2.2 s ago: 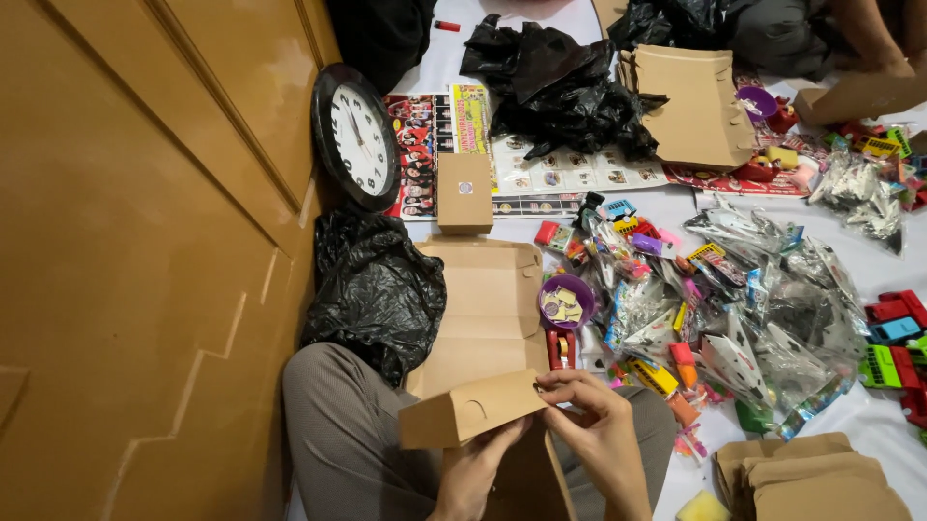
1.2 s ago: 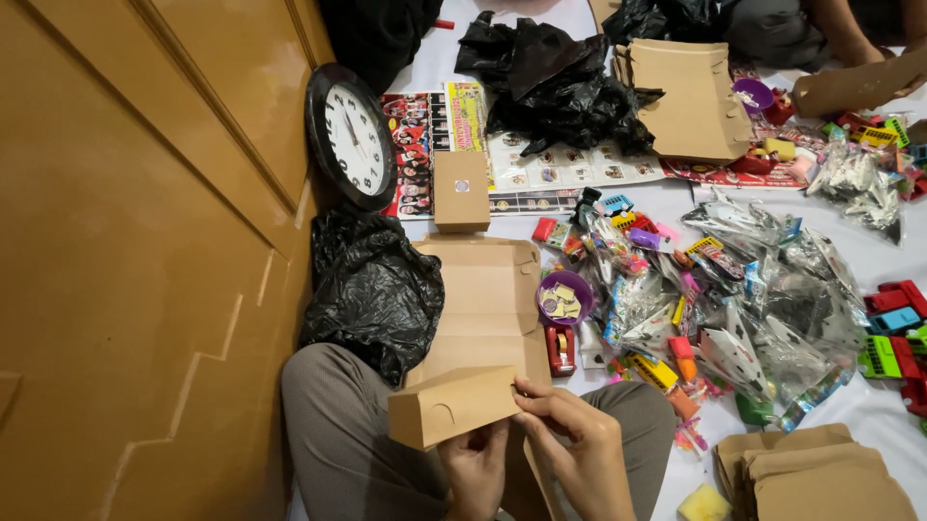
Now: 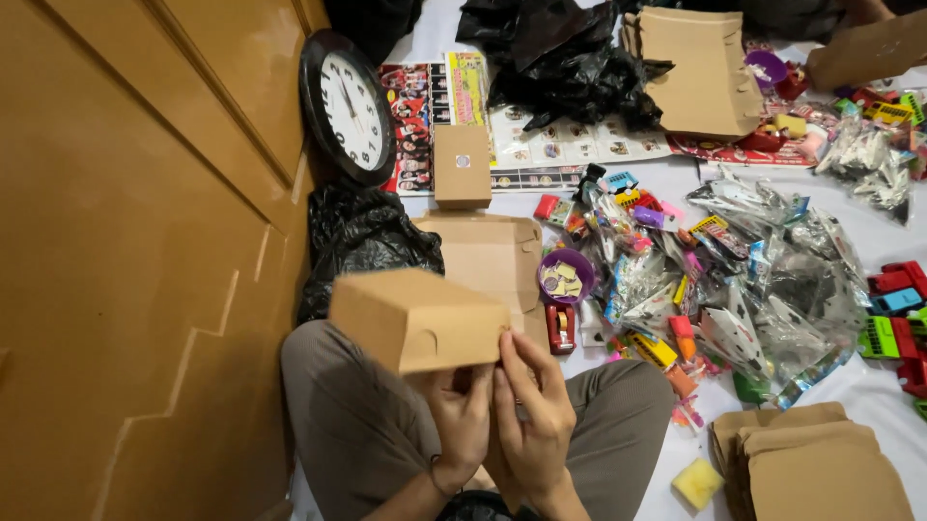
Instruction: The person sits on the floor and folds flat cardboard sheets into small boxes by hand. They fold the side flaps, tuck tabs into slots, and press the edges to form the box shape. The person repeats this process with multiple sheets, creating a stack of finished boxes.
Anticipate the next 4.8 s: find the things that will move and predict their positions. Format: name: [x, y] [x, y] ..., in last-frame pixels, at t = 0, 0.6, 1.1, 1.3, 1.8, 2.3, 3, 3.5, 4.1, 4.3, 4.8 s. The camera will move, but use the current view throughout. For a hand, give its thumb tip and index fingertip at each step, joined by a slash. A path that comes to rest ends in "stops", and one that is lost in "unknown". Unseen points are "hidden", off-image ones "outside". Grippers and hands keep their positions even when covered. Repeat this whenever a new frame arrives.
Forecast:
brown cardboard box: [427, 330] [455, 271] [475, 359] [463, 354] [452, 357] [456, 357] [466, 306] [524, 290] [466, 312] [457, 300] [456, 309]
left hand: [489, 359]/[490, 355] [486, 337]/[489, 335] [492, 343]/[473, 311] [511, 355]/[507, 334] [507, 345]/[514, 364] [502, 334]/[495, 326] [536, 391]/[554, 394] [513, 389]/[512, 364] [519, 258]/[538, 225] [544, 261]/[550, 255] [536, 279]/[555, 264]
right hand: [504, 375]/[507, 338] [504, 367]/[505, 352] [513, 356]/[520, 315] [504, 354]/[523, 313] [520, 339]/[515, 327] [499, 351]/[499, 334] [581, 380]/[594, 303] [599, 340]/[621, 314] [565, 352]/[576, 321] [557, 346]/[568, 314] [550, 353]/[566, 316]

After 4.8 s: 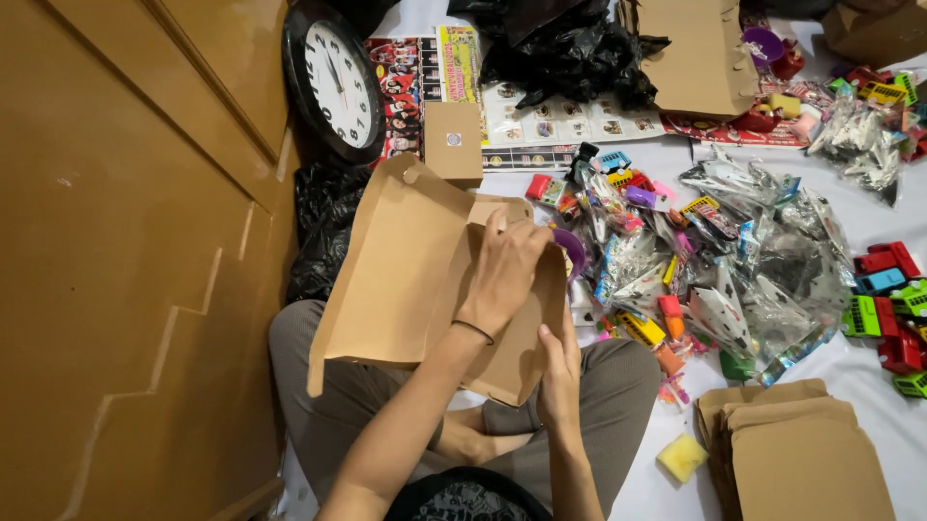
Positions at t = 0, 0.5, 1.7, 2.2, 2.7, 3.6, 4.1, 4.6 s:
brown cardboard box: [446, 287] [502, 264] [424, 258] [450, 317] [454, 317] [454, 337] [470, 363] [463, 341]
left hand: [527, 257]/[546, 241] [501, 235]/[497, 204] [442, 279]/[446, 268] [463, 306]/[479, 289] [489, 325]/[483, 322] [499, 338]/[492, 352] [512, 354]/[512, 352] [514, 360]/[524, 350]
right hand: [540, 329]/[557, 293] [575, 330]/[618, 300] [525, 345]/[590, 309] [487, 333]/[492, 311] [507, 327]/[509, 324] [510, 343]/[510, 339] [518, 344]/[518, 342] [527, 365]/[524, 347]

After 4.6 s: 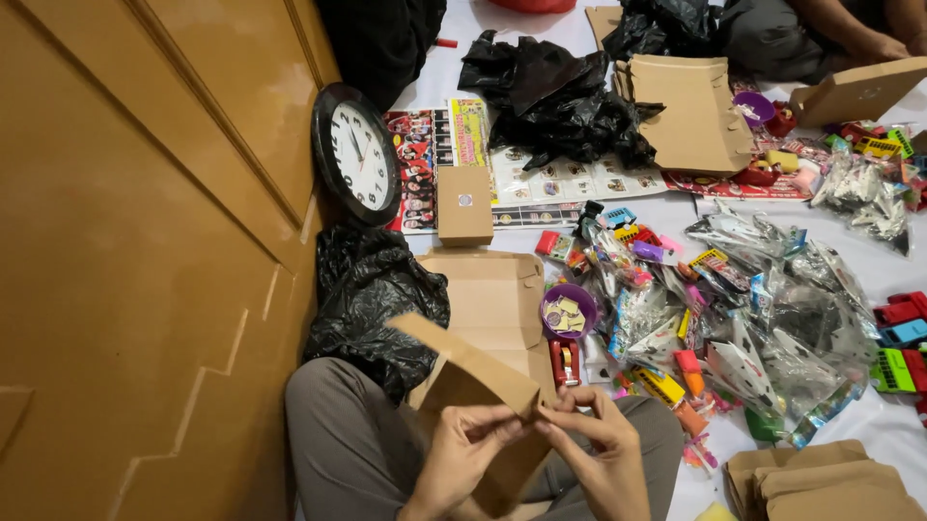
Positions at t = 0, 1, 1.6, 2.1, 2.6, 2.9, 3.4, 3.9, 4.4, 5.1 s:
brown cardboard box: [475, 402] [448, 421] [450, 396] [514, 346] [475, 424] [498, 390] [426, 335] [423, 372] [503, 383] [506, 394]
left hand: [526, 423]/[535, 412] [520, 418]/[528, 404] [517, 415]/[507, 405] [488, 368]/[498, 378] [517, 403]/[532, 376] [375, 362]/[450, 339] [501, 368]/[483, 407] [506, 384]/[489, 406] [489, 375]/[497, 366] [516, 442]/[538, 433]
right hand: [540, 428]/[536, 409] [528, 429]/[537, 413] [513, 439]/[514, 391] [510, 415]/[529, 362] [579, 373]/[580, 347] [604, 394]/[614, 386] [526, 410]/[572, 380] [515, 406]/[527, 378] [521, 387]/[507, 359] [521, 408]/[541, 390]

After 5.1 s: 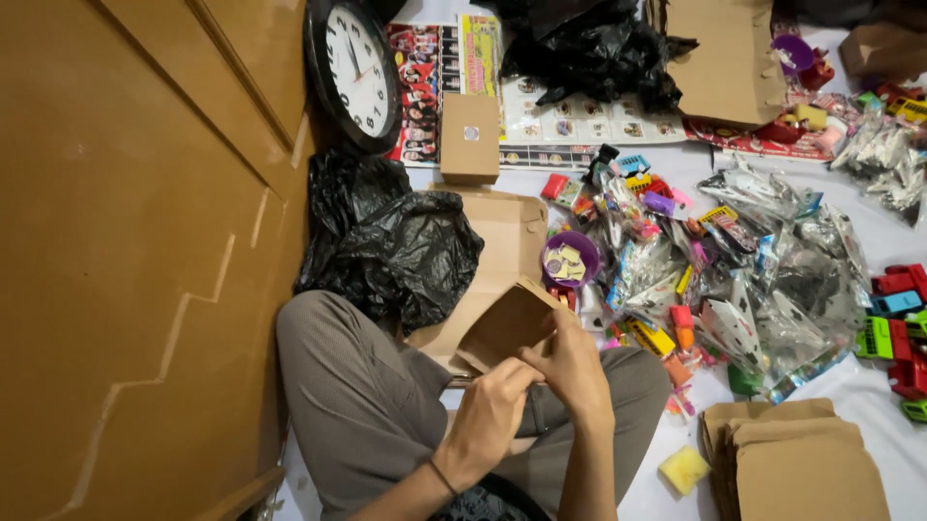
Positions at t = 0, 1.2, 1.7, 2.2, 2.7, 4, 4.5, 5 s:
brown cardboard box: [510, 336] [528, 266] [450, 305] [445, 307] [447, 310] [418, 317] [409, 356] [477, 343]
left hand: [519, 383]/[542, 376] [518, 345]/[510, 349] [499, 342]/[509, 342] [495, 343]/[504, 337] [495, 346]/[509, 338] [512, 348]/[517, 332] [515, 361]/[514, 341] [400, 271]/[409, 240]
right hand: [523, 351]/[545, 334] [537, 348]/[537, 345] [515, 349]/[514, 347] [512, 347]/[513, 347] [515, 344]/[516, 345] [533, 365]/[537, 351] [522, 371]/[530, 359] [569, 333]/[583, 302]

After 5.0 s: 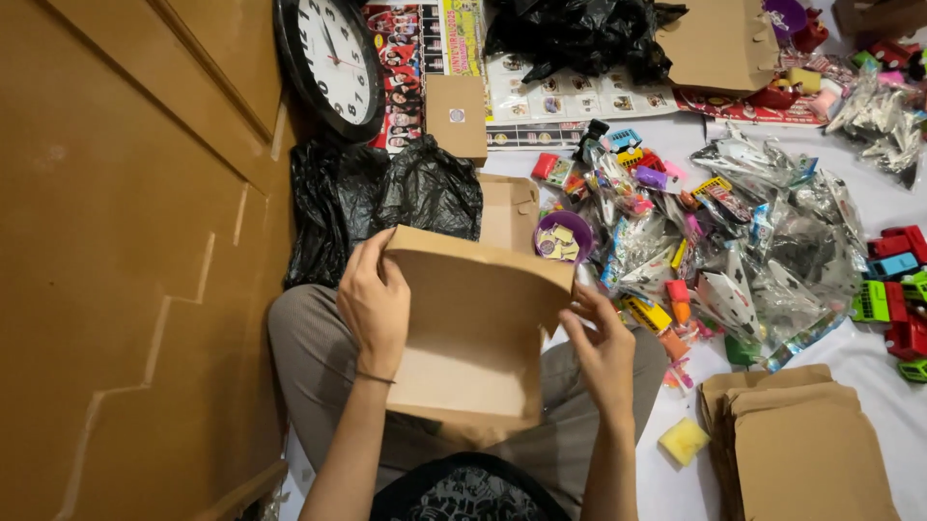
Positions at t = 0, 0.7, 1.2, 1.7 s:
brown cardboard box: [466, 330] [473, 378] [505, 282] [489, 280]
left hand: [385, 262]/[392, 230] [470, 282]/[478, 275] [446, 290]/[408, 249] [419, 289]/[420, 284]
right hand: [560, 315]/[573, 283] [502, 326]/[509, 283] [573, 297]/[564, 307] [589, 287]/[611, 268]

